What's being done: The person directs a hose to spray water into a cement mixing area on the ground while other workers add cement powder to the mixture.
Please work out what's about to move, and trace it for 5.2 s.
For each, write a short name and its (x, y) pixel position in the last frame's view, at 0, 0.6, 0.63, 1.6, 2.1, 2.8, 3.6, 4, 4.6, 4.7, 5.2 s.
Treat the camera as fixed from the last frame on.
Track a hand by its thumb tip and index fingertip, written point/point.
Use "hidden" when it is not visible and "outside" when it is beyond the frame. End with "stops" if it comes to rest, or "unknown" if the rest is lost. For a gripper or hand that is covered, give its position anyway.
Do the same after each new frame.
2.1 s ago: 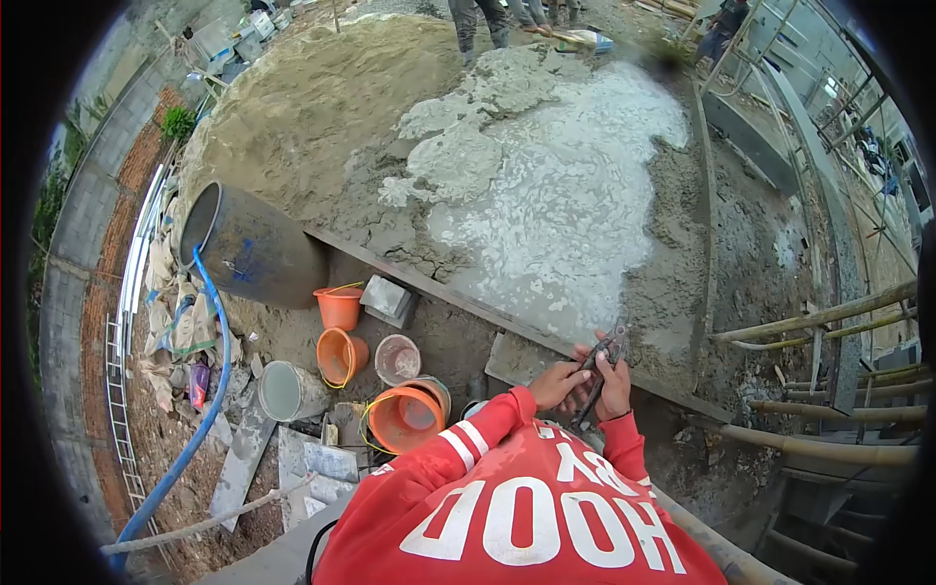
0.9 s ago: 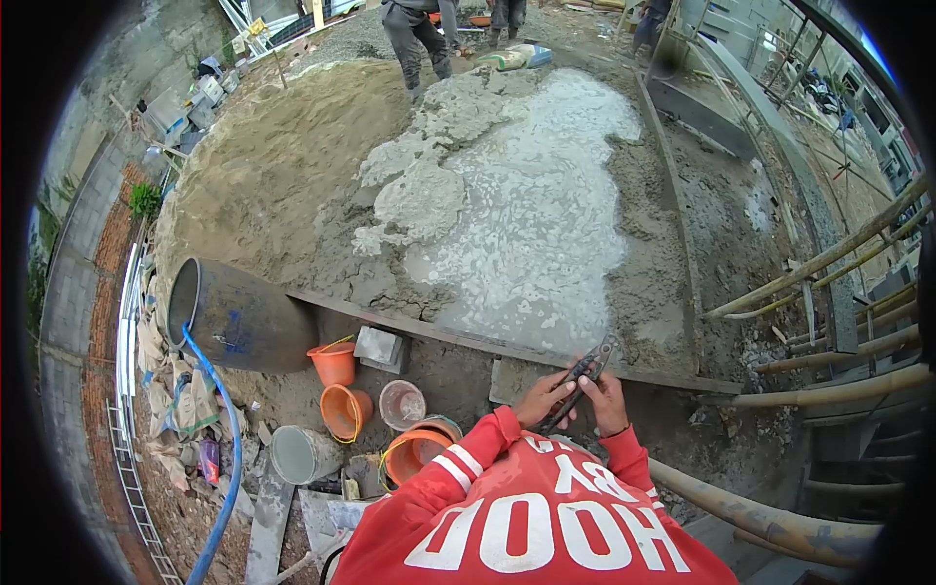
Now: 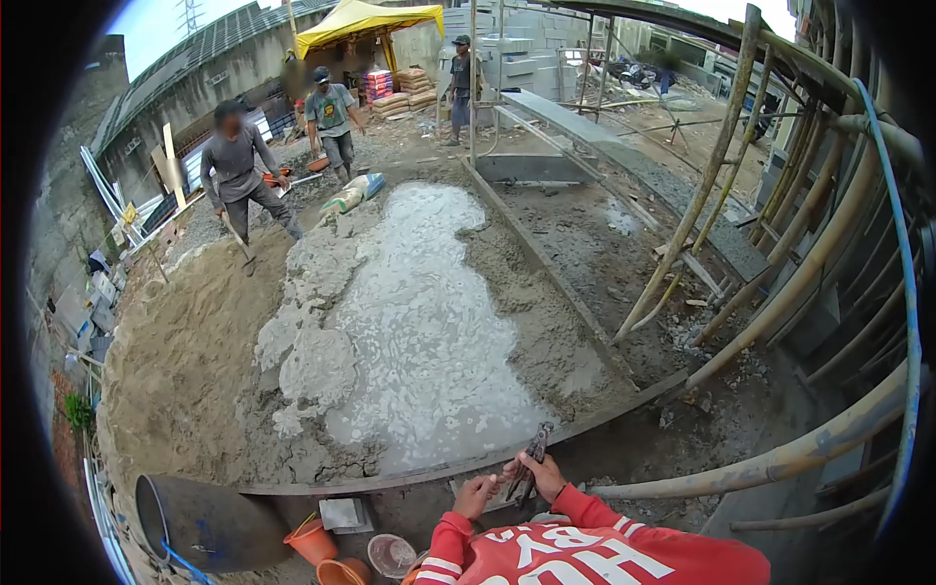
blue water hose with tap nozzle: (196, 572) (196, 572) (196, 572) (196, 572) (164, 550) (162, 505) (213, 534) (177, 516) (175, 521) (169, 524) (133, 506)
metal pliers: (532, 456) (595, 474) (596, 476) (487, 476) (424, 468) (360, 484) (277, 537) (310, 529) (220, 500) (215, 515) (183, 515)
left hand: (492, 482)/(498, 484) (467, 525)/(471, 527) (468, 523)/(472, 525) (213, 563)/(209, 563) (216, 560)/(229, 562) (223, 537)/(236, 537) (222, 552)/(231, 541) (172, 515)/(182, 511) (241, 529)/(251, 531) (244, 535)/(254, 536) (168, 537)/(176, 519)
right hand: (524, 456)/(516, 459) (587, 484)/(591, 490) (587, 486)/(592, 494) (504, 489)/(519, 494) (425, 481)/(441, 487) (357, 495)/(369, 489) (282, 548)/(281, 538) (315, 540)/(314, 533) (220, 513)/(225, 501) (223, 527)/(226, 514) (192, 526)/(188, 514)

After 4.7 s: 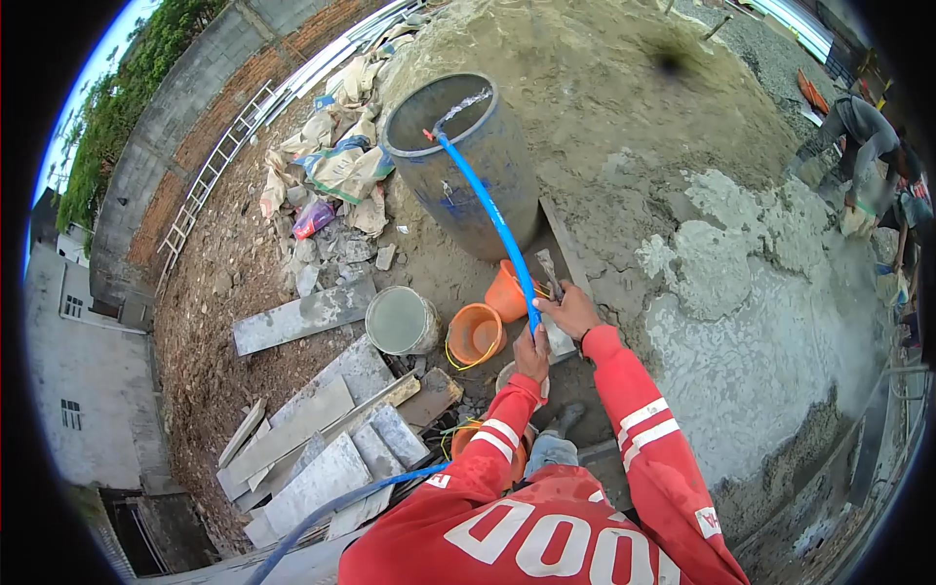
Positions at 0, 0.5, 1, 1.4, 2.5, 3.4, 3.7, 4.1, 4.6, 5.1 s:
blue water hose with tap nozzle: (515, 256) (523, 254) (553, 282) (661, 291) (689, 492) (686, 473) (686, 475) (714, 445) (739, 472) (756, 467)
metal pliers: (551, 276) (526, 236) (618, 327) (677, 354) (685, 500) hidden hidden hidden hidden hidden
left hand: (540, 325)/(544, 336) (458, 199)/(498, 201) (522, 182)/(524, 188) (645, 332)/(641, 327) (721, 432)/(743, 430) (718, 441)/(721, 418) (721, 439)/(723, 424) (714, 447)/(721, 425) (733, 474)/(751, 455) (747, 466)/(764, 445)
right hand: (541, 301)/(559, 290) (518, 260)/(534, 246) (600, 333)/(607, 332) (664, 349)/(674, 345) (668, 499)/(672, 506) (565, 565)/(557, 572) (581, 558)/(572, 567) stops

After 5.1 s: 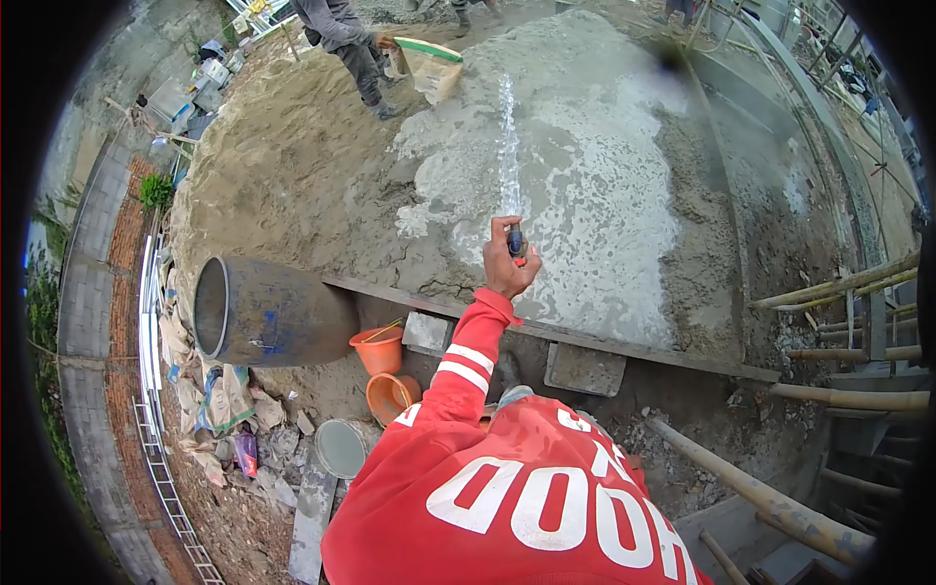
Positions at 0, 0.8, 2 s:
blue water hose with tap nozzle: (516, 243) (518, 307) (521, 278)
left hand: (532, 248)/(516, 222) (528, 308)/(518, 291) (582, 257)/(574, 226)

